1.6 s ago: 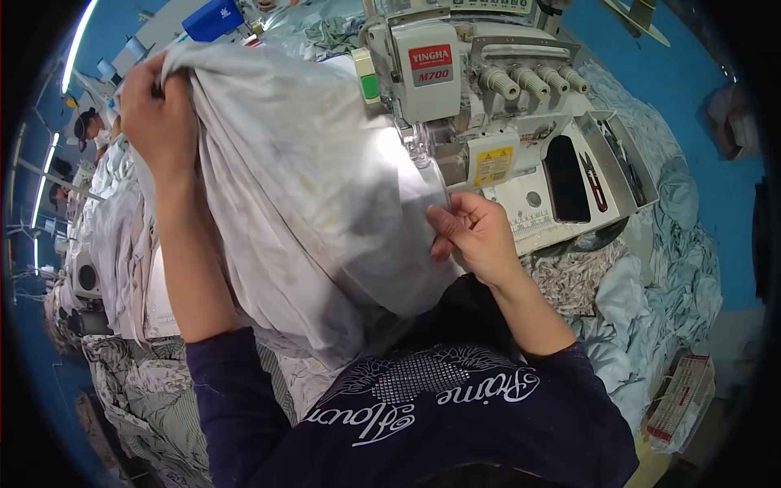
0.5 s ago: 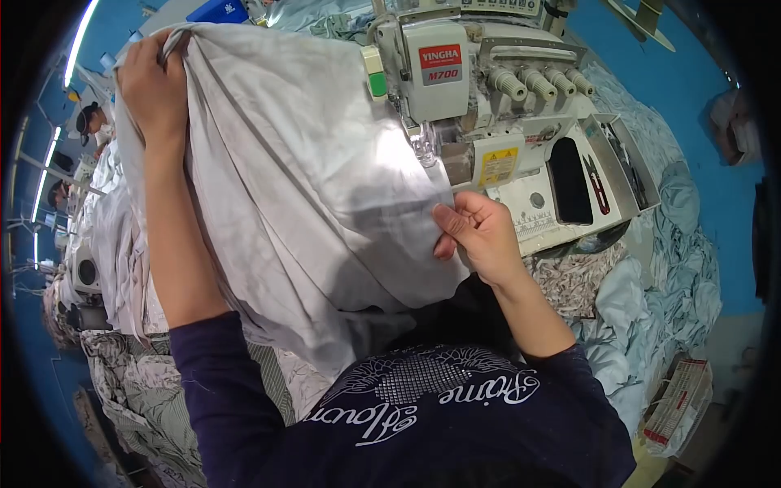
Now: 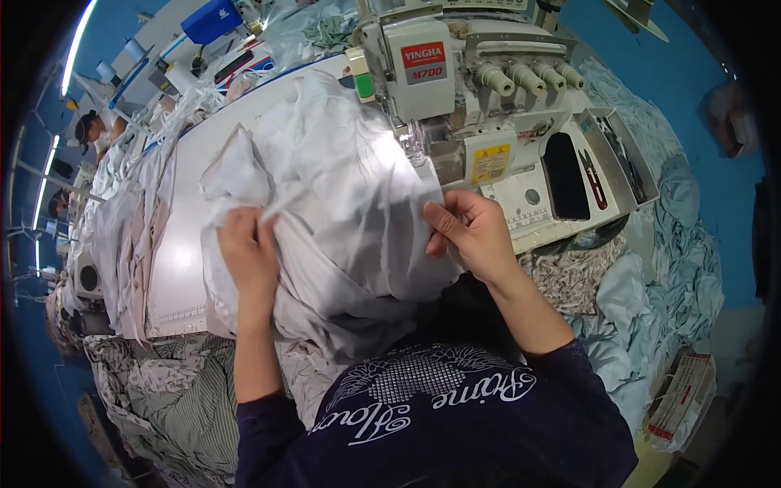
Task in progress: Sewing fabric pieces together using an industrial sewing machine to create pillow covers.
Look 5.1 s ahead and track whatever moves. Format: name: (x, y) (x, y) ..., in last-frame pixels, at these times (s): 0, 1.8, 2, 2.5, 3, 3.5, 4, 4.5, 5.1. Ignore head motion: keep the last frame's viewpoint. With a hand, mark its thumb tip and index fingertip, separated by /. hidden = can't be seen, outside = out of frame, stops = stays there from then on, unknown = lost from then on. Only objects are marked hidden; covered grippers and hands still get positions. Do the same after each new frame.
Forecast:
white and pale pink fabric cover: (332, 220) (275, 176) (312, 197) (299, 223) (302, 202) (277, 207) (273, 204) (277, 203) (278, 197)
right hand: (429, 209)/(433, 220) (423, 214)/(436, 228) (425, 212)/(438, 228) (428, 212)/(430, 222) (429, 210)/(432, 221) (436, 221)/(441, 218) (439, 275)/(454, 253) (451, 213)/(441, 204) (441, 210)/(438, 197)

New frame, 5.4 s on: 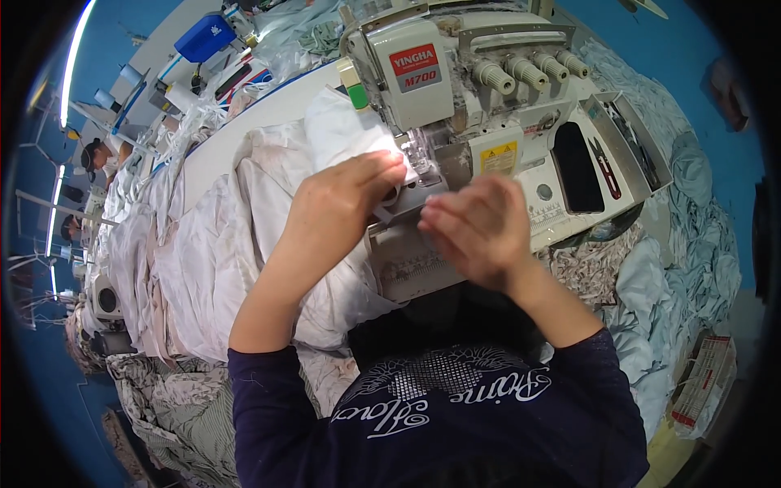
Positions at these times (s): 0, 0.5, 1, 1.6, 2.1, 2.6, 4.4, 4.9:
white and pale pink fabric cover: (275, 217) (317, 265) (266, 254) (278, 249) (329, 262) (337, 251) (278, 243) (286, 284)
left hand: (379, 194)/(398, 170) (312, 188)/(351, 149) (363, 239)/(384, 200) (371, 217)/(409, 183) (342, 157)/(367, 129) (322, 121)/(333, 102) unknown
right hand: (432, 229)/(433, 214) (422, 318)/(428, 311) (451, 265)/(453, 241) (454, 232)/(453, 243) (444, 217)/(451, 231) (444, 220)/(448, 230) (352, 356)/(347, 344) (409, 305)/(385, 299)

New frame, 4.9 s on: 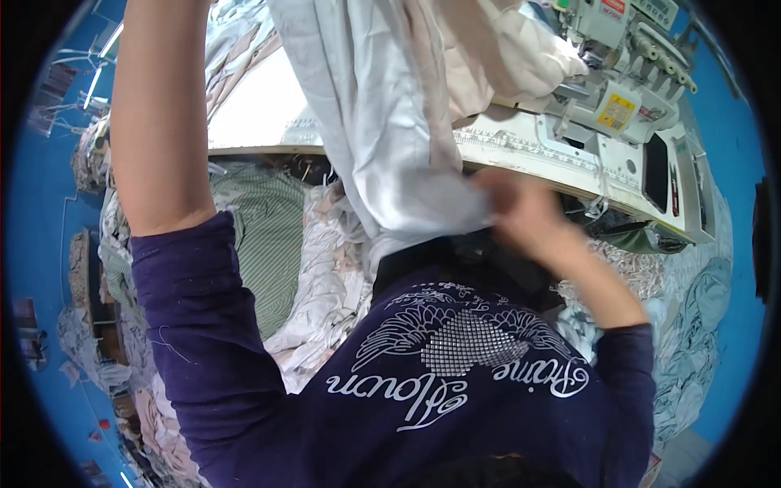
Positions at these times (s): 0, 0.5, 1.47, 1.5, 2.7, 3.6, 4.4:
white and pale pink fabric cover: (397, 104) (504, 164) (397, 118) (402, 116) (449, 114) (467, 57) (470, 16)
right hand: (498, 186)/(481, 168) (635, 212)/(633, 173) (455, 224)/(454, 214) (465, 216)/(466, 208) (585, 135)/(583, 130) (576, 114)/(569, 127) (574, 114)/(573, 133)

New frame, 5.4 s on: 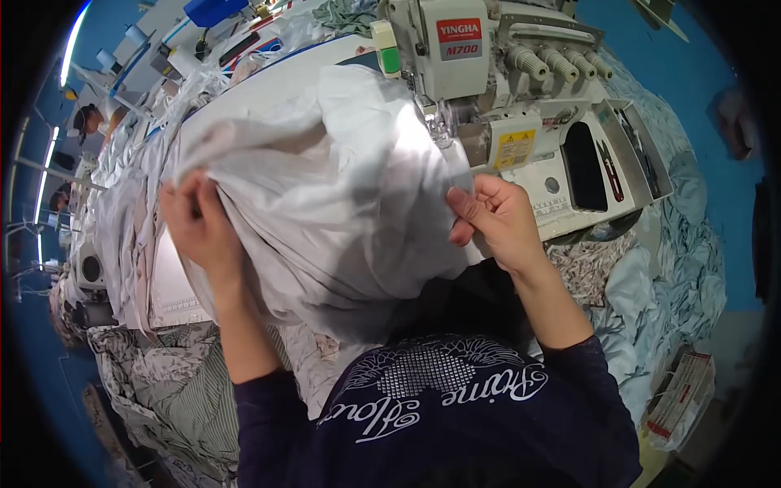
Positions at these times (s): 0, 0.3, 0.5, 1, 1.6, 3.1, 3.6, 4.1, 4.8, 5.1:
white and pale pink fabric cover: (342, 207) (313, 196) (332, 202) (324, 203) (340, 213) (311, 196) (342, 209) (323, 201) (293, 186) (335, 209)
left hand: (208, 180)/(205, 177) (152, 77)/(148, 72) (226, 158)/(209, 130) (162, 113)/(161, 106) (277, 236)/(274, 225) (143, 60)/(137, 59) (295, 232)/(286, 223) (155, 120)/(161, 120) (125, 35)/(117, 46) (296, 210)/(286, 184)

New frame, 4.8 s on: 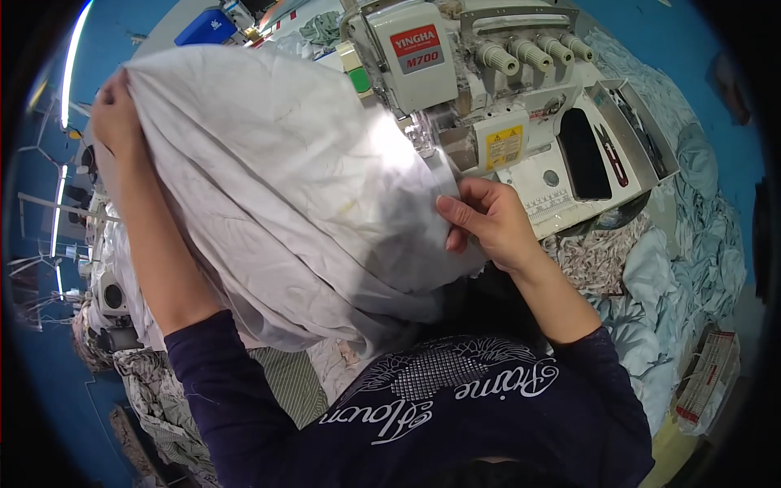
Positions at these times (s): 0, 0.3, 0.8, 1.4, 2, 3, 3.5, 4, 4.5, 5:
white and pale pink fabric cover: (299, 201) (342, 220) (347, 213) (324, 199) (332, 207) (300, 200) (281, 212) (280, 229) (291, 220) (298, 220)
left hand: (130, 73)/(124, 83) (308, 222)/(298, 198) (214, 128)/(218, 123) (164, 73)/(163, 76) (266, 103)/(243, 78) (406, 208)/(430, 192) (373, 148)/(380, 137) (372, 202)/(390, 181) (374, 216)/(417, 188) (385, 207)/(413, 173)
right hand: (440, 203)/(449, 217) (444, 201)/(453, 216) (445, 200)/(451, 213) (445, 200)/(455, 214) (449, 195)/(451, 208) (458, 201)/(448, 180) (423, 253)/(431, 237) (472, 314)/(475, 299) (453, 237)/(453, 243) (459, 222)/(461, 229)

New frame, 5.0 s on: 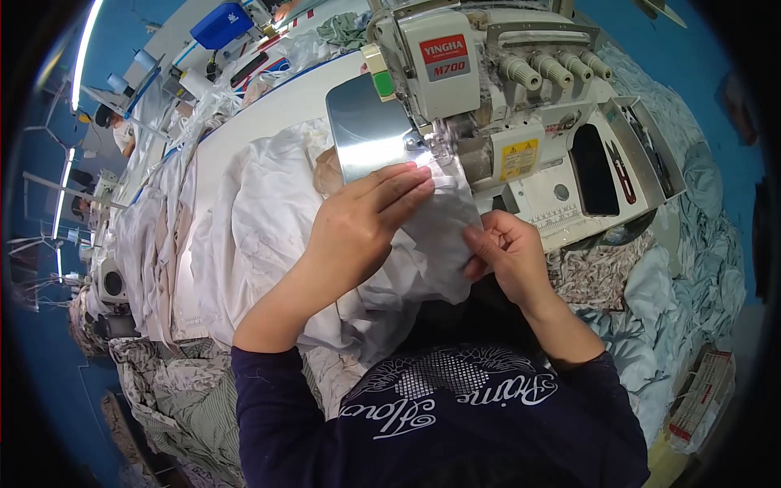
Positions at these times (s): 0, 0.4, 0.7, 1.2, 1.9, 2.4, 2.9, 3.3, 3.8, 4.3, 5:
white and pale pink fabric cover: (303, 226) (345, 251) (340, 244) (329, 238) (318, 235) (282, 282) (263, 296) (283, 281) (302, 314) (288, 289) (286, 281)
left hand: (393, 216)/(424, 183) (357, 176)/(401, 147) (339, 144)/(350, 120) (284, 155)/(264, 138) (172, 208)/(177, 201) (160, 224)/(167, 221) (167, 204)/(160, 183) (201, 187)/(195, 174) (204, 179)/(199, 156) (243, 228)/(244, 152) (257, 191)/(251, 177)
right hand: (466, 233)/(468, 241) (462, 220)/(466, 227) (461, 210)/(468, 223) (467, 208)/(469, 214) (497, 211)/(506, 195) (286, 258)/(263, 225) (303, 310)/(299, 316) (322, 317)/(319, 316) (251, 286)/(245, 240) (284, 220)/(268, 216) (312, 241)/(303, 244)

